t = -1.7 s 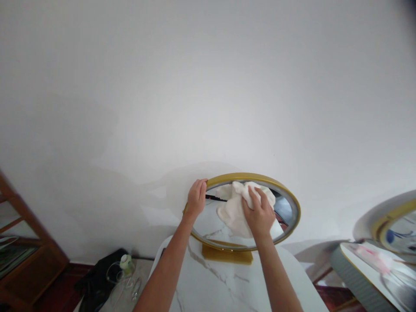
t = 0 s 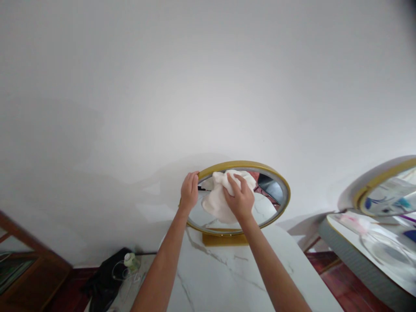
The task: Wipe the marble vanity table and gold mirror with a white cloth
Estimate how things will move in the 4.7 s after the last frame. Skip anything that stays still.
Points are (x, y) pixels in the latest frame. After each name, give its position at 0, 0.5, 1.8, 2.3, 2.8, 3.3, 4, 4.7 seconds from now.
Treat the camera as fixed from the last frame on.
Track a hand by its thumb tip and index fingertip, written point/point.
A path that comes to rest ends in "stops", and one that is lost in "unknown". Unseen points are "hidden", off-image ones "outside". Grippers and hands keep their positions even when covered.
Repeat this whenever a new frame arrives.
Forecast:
white cloth: (229, 195) (228, 197) (286, 204) (297, 203) (300, 205) (295, 199) (296, 197) (297, 200)
left hand: (196, 177)/(200, 174) (196, 177)/(200, 174) (251, 176)/(253, 162) (275, 183)/(283, 170) (275, 181)/(278, 170) stops
right hand: (227, 187)/(229, 175) (223, 193)/(221, 181) (282, 194)/(286, 182) (286, 194)/(287, 181) (290, 197)/(290, 185) (287, 195)/(289, 183) (286, 193)/(287, 180) (288, 196)/(288, 184)

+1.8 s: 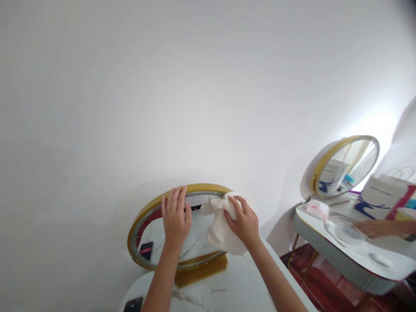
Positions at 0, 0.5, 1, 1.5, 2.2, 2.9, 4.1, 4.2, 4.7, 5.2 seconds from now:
white cloth: (231, 223) (240, 218) (246, 218) (241, 213) (240, 211) (243, 214) (249, 232) (251, 233) (250, 233) (253, 252)
left hand: (188, 204)/(188, 188) (217, 202)/(221, 188) (218, 199)/(219, 187) (218, 200)/(219, 188) (218, 199)/(218, 188) (217, 198)/(217, 188) (235, 210)/(239, 194) (235, 210)/(239, 195) (236, 211)/(240, 195) (229, 257)/(231, 246)
right hand: (228, 211)/(229, 198) (232, 211)/(229, 197) (238, 211)/(235, 199) (236, 210)/(233, 198) (233, 208)/(230, 196) (236, 211)/(233, 198) (246, 224)/(245, 213) (247, 225)/(245, 214) (246, 225)/(245, 214) (249, 237)/(247, 225)

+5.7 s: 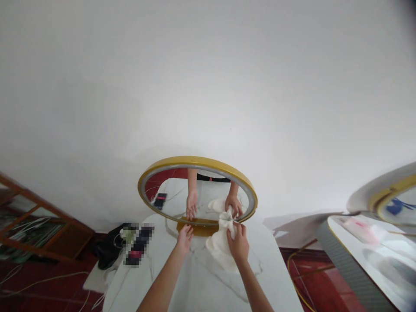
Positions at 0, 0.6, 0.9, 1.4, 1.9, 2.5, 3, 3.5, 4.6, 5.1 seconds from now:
white cloth: (225, 245) (200, 249) (209, 244) (183, 241) (208, 244) (186, 241) (198, 243) (192, 242) (204, 245) (199, 244)
left hand: (189, 228)/(190, 225) (183, 226)/(186, 223) (177, 226)/(179, 220) (178, 223)/(180, 218) (175, 226)/(178, 220) (175, 226)/(178, 220) (176, 226)/(178, 221) (176, 226)/(178, 221) (170, 225)/(173, 220) (157, 219)/(159, 213)
right hand: (230, 231)/(233, 224) (205, 231)/(209, 225) (217, 232)/(223, 231) (189, 229)/(194, 226) (216, 231)/(223, 234) (193, 234)/(200, 226) (202, 235)/(208, 229) (196, 236)/(198, 226) (207, 236)/(211, 228) (201, 239)/(202, 228)

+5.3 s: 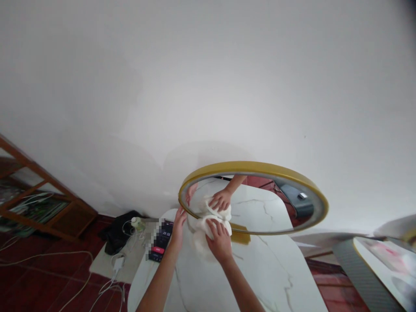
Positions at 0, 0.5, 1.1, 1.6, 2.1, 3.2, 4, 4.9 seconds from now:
white cloth: (211, 237) (215, 242) (203, 231) (200, 228) (206, 241) (201, 217) (200, 215) (200, 213)
left hand: (186, 216)/(184, 205) (185, 216)/(185, 204) (184, 215)/(185, 205) (185, 216)/(185, 206) (185, 214)/(186, 205) (181, 208)/(179, 197) stops
right hand: (210, 234)/(208, 221) (211, 236)/(207, 221) (199, 227)/(195, 212) (196, 225)/(193, 210) (203, 232)/(199, 218) (194, 217)/(187, 207) (193, 214)/(187, 204) (195, 211)/(189, 200)

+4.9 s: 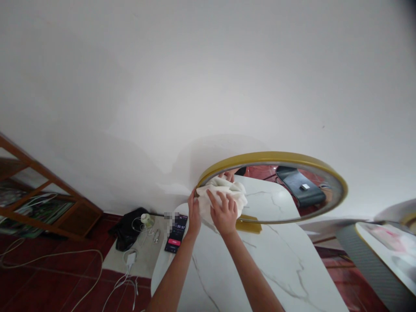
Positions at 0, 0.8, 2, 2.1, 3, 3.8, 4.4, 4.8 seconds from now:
white cloth: (220, 204) (223, 197) (224, 212) (220, 231) (217, 280) (243, 294) (239, 259) (241, 259)
left hand: (197, 200)/(194, 191) (195, 197)/(192, 187) (200, 202)/(193, 190) (202, 216)/(196, 205) unknown
right hand: (214, 203)/(209, 192) (220, 197)/(215, 185) (220, 212)/(216, 199) (223, 226)/(219, 213) (229, 293)/(229, 266) outside/(243, 285) (233, 269)/(238, 245) unknown

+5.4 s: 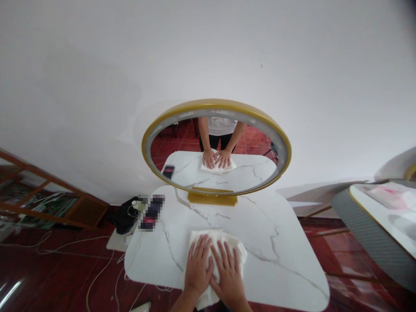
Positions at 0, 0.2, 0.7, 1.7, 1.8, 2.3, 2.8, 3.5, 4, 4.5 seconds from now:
white cloth: (216, 262) (217, 255) (216, 231) (232, 258) (236, 266) (237, 262) (236, 238) (235, 227) (235, 228) (234, 243)
left hand: (209, 258)/(212, 240) (209, 251)/(213, 234) (210, 227)/(214, 213) (225, 253)/(229, 236) (230, 261)/(234, 244) (232, 257)/(235, 240) (230, 233)/(234, 219) (230, 221)/(232, 209) (229, 221)/(232, 210) (227, 235)/(231, 223)

